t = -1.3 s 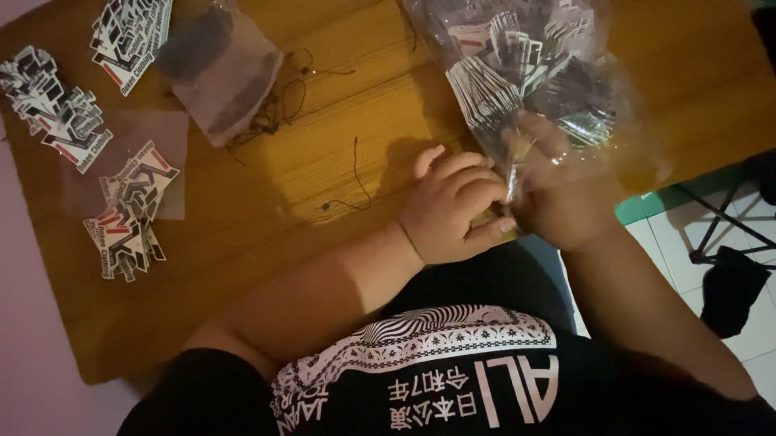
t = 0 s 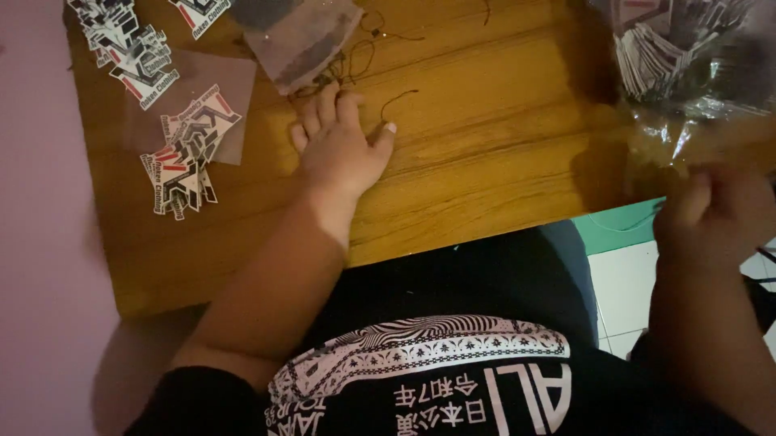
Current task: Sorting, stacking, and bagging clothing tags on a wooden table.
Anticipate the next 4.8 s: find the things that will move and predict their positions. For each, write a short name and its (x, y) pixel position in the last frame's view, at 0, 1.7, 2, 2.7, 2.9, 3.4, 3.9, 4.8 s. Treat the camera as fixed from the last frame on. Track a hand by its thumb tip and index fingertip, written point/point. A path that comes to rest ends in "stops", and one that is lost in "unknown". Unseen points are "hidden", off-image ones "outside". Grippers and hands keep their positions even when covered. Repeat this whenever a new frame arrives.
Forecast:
large clear plastic bag of tags: (685, 61) hidden (653, 17) stops
loose pile of strung clothing tags: hidden outside outside (432, 10) outside stops
small stack of Noken Clothing tags: hidden hidden hidden hidden hidden hidden outside (411, 85)
left hand: (388, 123)/(363, 101) (376, 75)/(372, 78) (375, 73)/(373, 79) (384, 88)/(374, 98) (386, 93)/(379, 95) (387, 90)/(381, 96) (386, 83)/(382, 90) (402, 105)/(395, 97)

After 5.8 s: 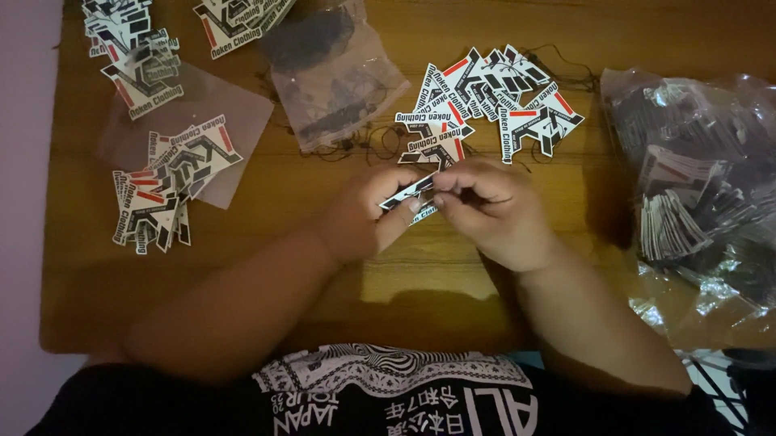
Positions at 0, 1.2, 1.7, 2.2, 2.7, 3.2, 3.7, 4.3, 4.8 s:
small stack of Noken Clothing tags: (410, 197) (410, 194) (405, 205) (400, 204) (377, 185) (362, 169) (349, 153) (391, 179) (401, 232)
Noken Clothing tag with string: hidden (437, 156) (437, 156) (437, 156) (435, 160) (434, 147) (478, 152) (482, 220) (420, 234)
left hand: (420, 202)/(422, 191) (414, 205)/(416, 178) (406, 203)/(417, 174) (406, 195)/(412, 172) (364, 183)/(393, 144) (347, 159)/(373, 133) (312, 134)/(348, 113) (368, 160)/(408, 146) (405, 221)/(437, 207)
right hand: (431, 203)/(433, 182) (509, 135)/(509, 136) (470, 167)/(470, 134) (432, 194)/(446, 193) (451, 169)/(461, 151) (432, 193)/(435, 182) (507, 137)/(503, 127) (488, 181)/(489, 168) (434, 212)/(435, 198)

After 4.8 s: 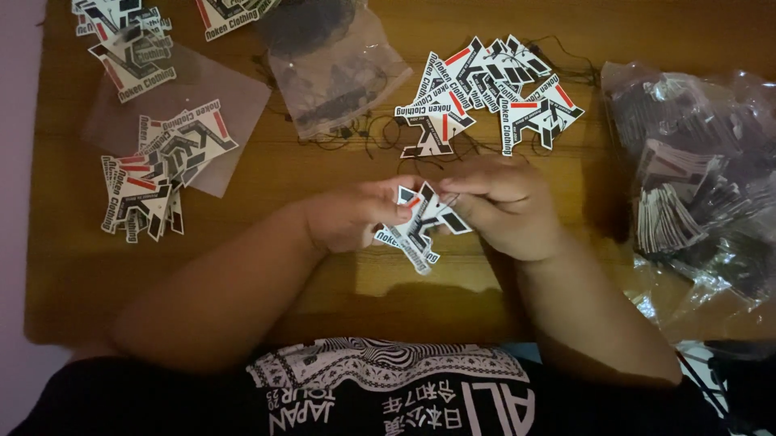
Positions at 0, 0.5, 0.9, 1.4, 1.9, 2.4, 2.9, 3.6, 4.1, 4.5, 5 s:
small stack of Noken Clothing tags: (403, 224) (410, 237) (392, 181) (362, 146) (369, 152) (371, 152) (374, 153) (411, 200) (342, 162) (315, 138) (320, 150)
Noken Clothing tag with string: (424, 225) (412, 236) (391, 181) (361, 146) (368, 152) (370, 152) (373, 154) hidden hidden hidden hidden
Noken Clothing tag with string: (428, 130) (428, 130) (428, 130) (428, 137) (434, 140) (431, 132) (474, 134) (413, 202) (341, 164) (313, 139) (318, 153)
Noken Clothing tag with string: (524, 125) (524, 125) (524, 125) (524, 125) (524, 125) (524, 125) (524, 125) (524, 125) (524, 125) (525, 125) (509, 151)
left hand: (407, 213)/(439, 199) (407, 247)/(448, 210) (366, 157)/(407, 143) (301, 123)/(356, 105) (309, 129)/(363, 111) (313, 130)/(366, 114) (321, 131)/(369, 116) (415, 194)/(422, 159) (305, 118)/(359, 123) (261, 110)/(311, 101) (264, 126)/(322, 105)
right hand: (440, 203)/(441, 188) (487, 154)/(485, 155) (467, 139)/(469, 131) (449, 165)/(453, 157) (443, 167)/(469, 137) (460, 157)/(467, 155) (516, 119)/(518, 122) (431, 177)/(431, 183) (569, 113)/(577, 116) (499, 134)/(551, 127) (531, 135)/(541, 139)

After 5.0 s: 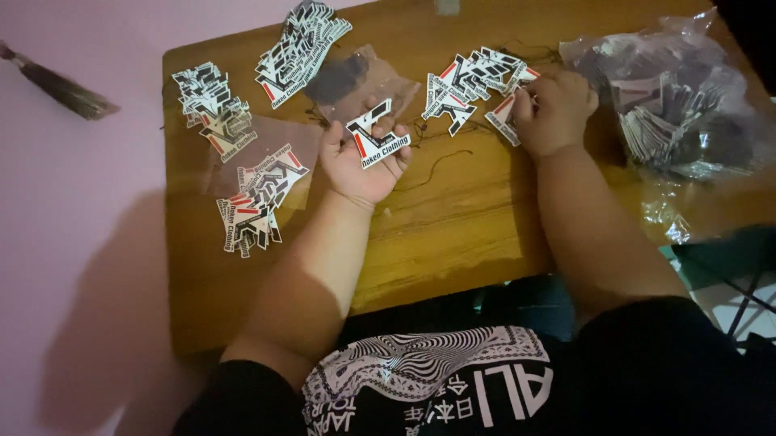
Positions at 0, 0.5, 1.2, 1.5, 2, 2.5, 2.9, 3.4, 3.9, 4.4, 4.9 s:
small stack of Noken Clothing tags: (377, 134) (421, 159) (429, 162) (417, 145) (416, 146) (421, 147) (423, 146) (444, 154) (438, 158) (433, 146) (422, 145)
Noken Clothing tag with string: (509, 116) (435, 168) (429, 158) (417, 142) (416, 144) (421, 144) (423, 144) hidden hidden hidden hidden
Noken Clothing tag with string: (532, 79) (532, 79) (532, 79) (532, 79) (532, 79) (529, 76) (563, 35) (448, 158) (434, 165) (429, 153) (419, 153)
left hand: (339, 126)/(373, 104) (423, 147)/(436, 126) (431, 148)/(443, 133) (408, 129)/(423, 118) (412, 128)/(424, 119) (416, 130)/(426, 123) (419, 129)/(428, 122) (439, 156)/(449, 133) (438, 148)/(451, 137) (421, 135)/(440, 124) (412, 126)/(428, 115)
right hand: (521, 96)/(530, 97) (450, 145)/(448, 147) (475, 118)/(478, 118) (545, 89)/(554, 94) (557, 80)/(551, 93) (530, 79)/(544, 61) (579, 37)/(582, 37) (460, 137)/(456, 127) (458, 137)/(453, 125) (464, 117)/(461, 112) (469, 118)/(468, 95)

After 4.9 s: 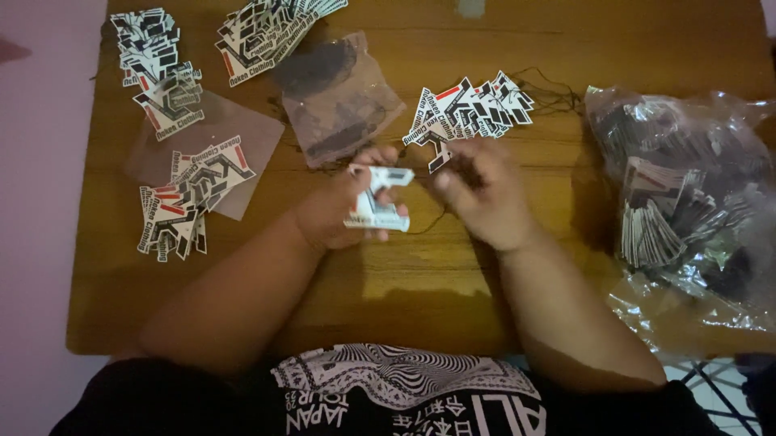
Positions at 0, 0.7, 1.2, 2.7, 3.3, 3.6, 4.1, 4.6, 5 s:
small stack of Noken Clothing tags: (377, 199) (386, 257) (368, 239) (371, 189) (396, 218) (395, 230) (362, 181) (366, 184) (394, 205)
Noken Clothing tag with string: (377, 199) (386, 257) (367, 240) (371, 188) hidden hidden hidden hidden hidden
Noken Clothing tag with string: hidden hidden hidden (462, 151) (401, 218) (395, 230) (362, 181) (366, 184) hidden
Noken Clothing tag with string: hidden hidden hidden hidden (468, 156) (468, 156) (461, 161) (469, 150) (410, 204)
left hand: (368, 177)/(395, 161) (382, 264)/(425, 225) (353, 231)/(376, 213) (339, 167)/(377, 155) (392, 206)/(414, 184) (402, 235)/(420, 205) (332, 164)/(363, 149) (331, 163)/(364, 149) (392, 192)/(403, 168)
right hand: (440, 180)/(446, 152) (409, 272)/(415, 248) (439, 182)/(432, 176) (474, 157)/(482, 153) (426, 203)/(433, 211) (425, 204)/(434, 209) (469, 166)/(493, 150) (487, 153)/(499, 146) (425, 195)/(434, 182)

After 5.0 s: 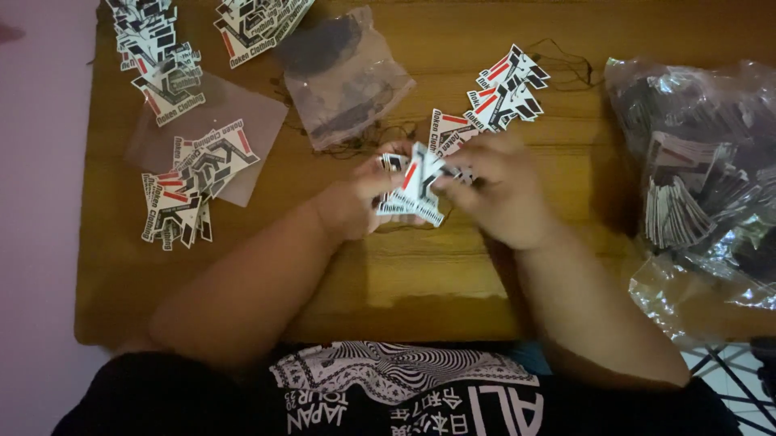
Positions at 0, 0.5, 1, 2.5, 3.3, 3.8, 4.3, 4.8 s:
small stack of Noken Clothing tags: (403, 188) (410, 187) (419, 202) (389, 169) (397, 174) (389, 168) (407, 186) (404, 191)
Noken Clothing tag with string: (420, 185) (412, 187) (425, 202) (388, 169) hidden hidden hidden hidden
Noken Clothing tag with string: (500, 109) (500, 109) (500, 109) (488, 111) (397, 172) (389, 167) hidden hidden
Noken Clothing tag with string: hidden hidden hidden hidden (503, 106) (490, 111) (411, 184) (406, 189)
left hand: (400, 174)/(412, 149) (412, 187)/(423, 158) (415, 192)/(433, 163) (382, 157)/(393, 134) (396, 166)/(402, 138) (384, 157)/(395, 138) (414, 185)/(415, 151) (399, 196)/(423, 152)
right hand: (436, 176)/(445, 161) (419, 214)/(432, 149) (420, 229)/(413, 159) (506, 115)/(516, 101) (511, 121)/(536, 100) (519, 115)/(526, 107) (431, 172)/(438, 161) (436, 192)/(443, 146)

